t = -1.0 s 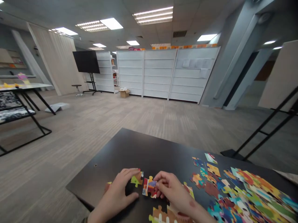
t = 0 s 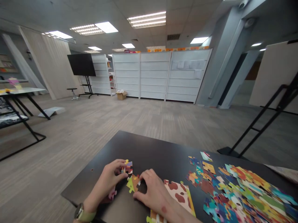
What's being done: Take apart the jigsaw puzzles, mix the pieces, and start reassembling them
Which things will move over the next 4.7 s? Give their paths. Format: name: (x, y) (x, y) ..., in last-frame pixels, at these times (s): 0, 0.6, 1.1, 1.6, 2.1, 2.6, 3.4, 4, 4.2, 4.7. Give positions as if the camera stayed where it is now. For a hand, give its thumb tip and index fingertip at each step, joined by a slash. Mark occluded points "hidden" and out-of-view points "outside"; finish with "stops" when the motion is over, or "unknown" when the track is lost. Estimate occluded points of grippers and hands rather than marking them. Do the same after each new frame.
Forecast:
red and purple puzzle piece with white stripe: (128, 168) (138, 176) (138, 177) (137, 176) (131, 181) (130, 182) (129, 184) (130, 186) stops
green and brown puzzle piece: (134, 183) (135, 192) (136, 192) (135, 193) (150, 186) (150, 195) (142, 185) (141, 187) stops
left hand: (128, 174)/(130, 169) (132, 177)/(140, 177) (131, 175)/(139, 178) (130, 180)/(137, 175) (126, 185)/(135, 180) (137, 200)/(145, 187) (127, 189)/(133, 178) (129, 191)/(132, 183) stops
right hand: (139, 193)/(140, 186) (142, 197)/(137, 198) (146, 198)/(141, 198) (148, 200)/(141, 197) (154, 199)/(150, 191) (163, 197)/(156, 187) (176, 181)/(173, 187) (150, 192)/(143, 191) stops

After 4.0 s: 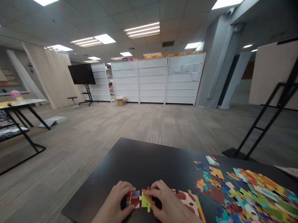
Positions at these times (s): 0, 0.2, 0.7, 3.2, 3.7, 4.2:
red and purple puzzle piece with white stripe: (134, 198) (135, 198) (135, 198) (130, 192) stops
green and brown puzzle piece: (146, 199) (146, 199) (145, 199) (141, 209) stops

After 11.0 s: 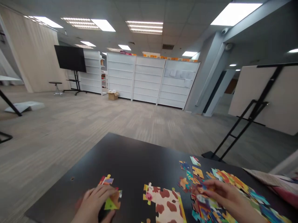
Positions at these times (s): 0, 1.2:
red and white patterned puzzle piece: (203, 193) (134, 186)
right hand: (203, 191)/(202, 189) (136, 184)/(133, 183)

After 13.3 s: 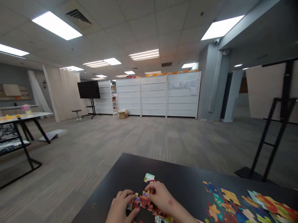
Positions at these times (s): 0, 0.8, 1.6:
right hand: (149, 195)/(145, 192) (149, 195)/(146, 194) (154, 189)/(147, 188)

